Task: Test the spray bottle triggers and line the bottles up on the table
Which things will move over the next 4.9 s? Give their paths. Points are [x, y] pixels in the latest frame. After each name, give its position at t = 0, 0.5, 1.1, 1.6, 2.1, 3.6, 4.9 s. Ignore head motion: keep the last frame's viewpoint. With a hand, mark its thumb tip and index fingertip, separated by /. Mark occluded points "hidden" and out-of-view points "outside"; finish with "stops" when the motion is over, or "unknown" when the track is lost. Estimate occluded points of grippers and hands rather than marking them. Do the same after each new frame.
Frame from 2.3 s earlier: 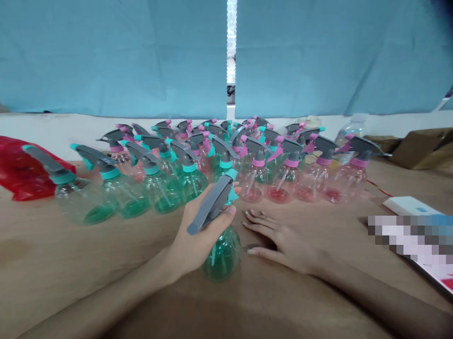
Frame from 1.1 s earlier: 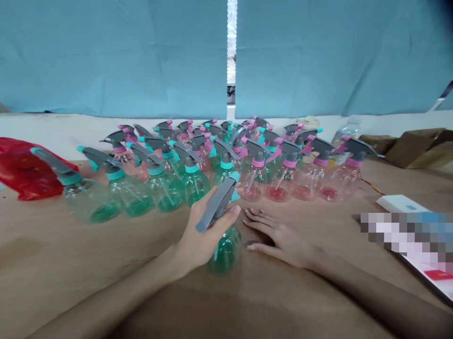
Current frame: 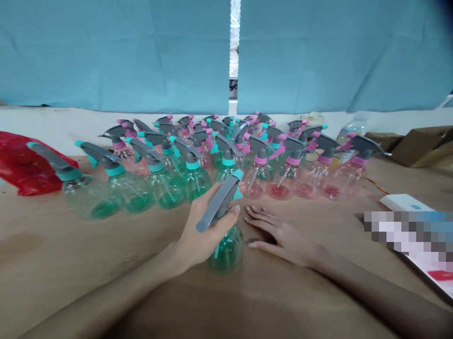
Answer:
green spray bottle with grey trigger head: [223, 227] [224, 227] [224, 227] [222, 229] hidden [223, 227] [209, 233]
left hand: [238, 206]/[238, 201] [239, 207]/[238, 204] [239, 206]/[237, 203] [239, 207]/[233, 211] unknown

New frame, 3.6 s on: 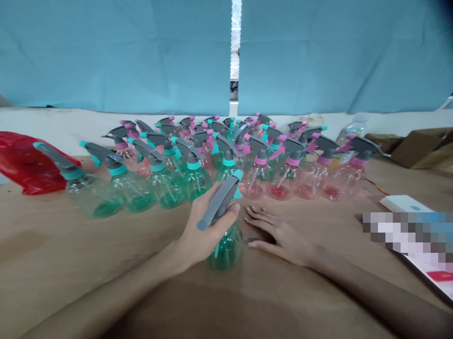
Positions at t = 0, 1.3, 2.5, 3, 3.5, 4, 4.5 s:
green spray bottle with grey trigger head: [223, 226] [209, 232] outside [20, 225] [37, 206] [30, 199] [30, 199]
green spray bottle with grey trigger head: [81, 183] [81, 183] [81, 183] [81, 183] [86, 195] [80, 204] [74, 275]
left hand: [239, 205]/[237, 202] [230, 211]/[224, 189] [17, 263]/[8, 247] unknown
right hand: [253, 247]/[244, 218] [239, 268]/[236, 222] [28, 265]/[55, 222] [67, 220]/[91, 188] [70, 211]/[93, 184] [63, 222]/[89, 193] [46, 309]/[101, 240]

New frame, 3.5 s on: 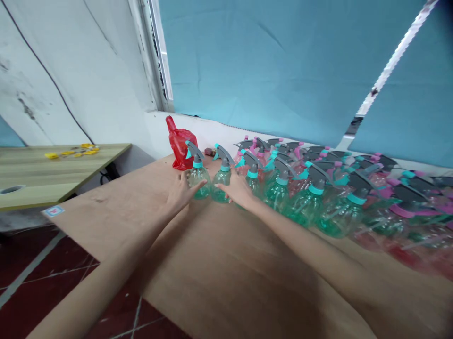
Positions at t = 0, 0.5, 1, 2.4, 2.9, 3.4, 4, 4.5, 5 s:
green spray bottle with grey trigger head: [224, 176] [223, 181] [250, 232] hidden [367, 247] [368, 247] [367, 246] [371, 246] [365, 247]
left hand: [205, 181]/[193, 173] [203, 190]/[188, 173] [265, 212]/[255, 186] unknown
right hand: [217, 184]/[227, 170] [216, 190]/[228, 175] [237, 246]/[253, 214] unknown

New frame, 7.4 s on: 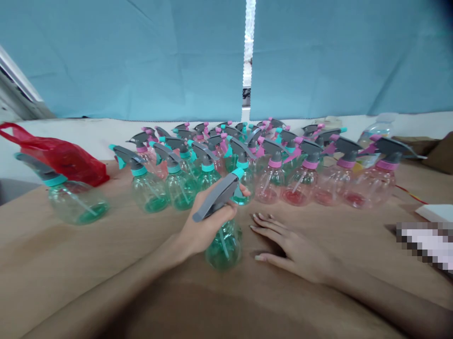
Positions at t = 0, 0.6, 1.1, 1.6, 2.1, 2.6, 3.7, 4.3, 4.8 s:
left hand: [236, 207]/[248, 190] [233, 212]/[238, 206] [236, 204]/[240, 198] [234, 204]/[244, 188] [235, 205]/[244, 189] [234, 208]/[245, 190] [236, 209]/[245, 191] [237, 209]/[246, 194] [238, 209]/[247, 190]

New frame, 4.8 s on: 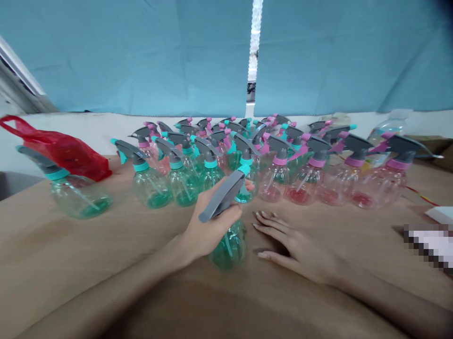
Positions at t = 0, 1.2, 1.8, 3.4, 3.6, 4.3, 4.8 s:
green spray bottle with grey trigger head: [226, 223] [226, 222] [224, 221] [100, 201] [105, 195] [105, 187] [105, 187]
left hand: [242, 206]/[251, 187] [239, 205]/[248, 197] [239, 199]/[245, 182] outside/[12, 247] [19, 261]/[35, 246] [117, 215]/[121, 205] [158, 185]/[138, 184]

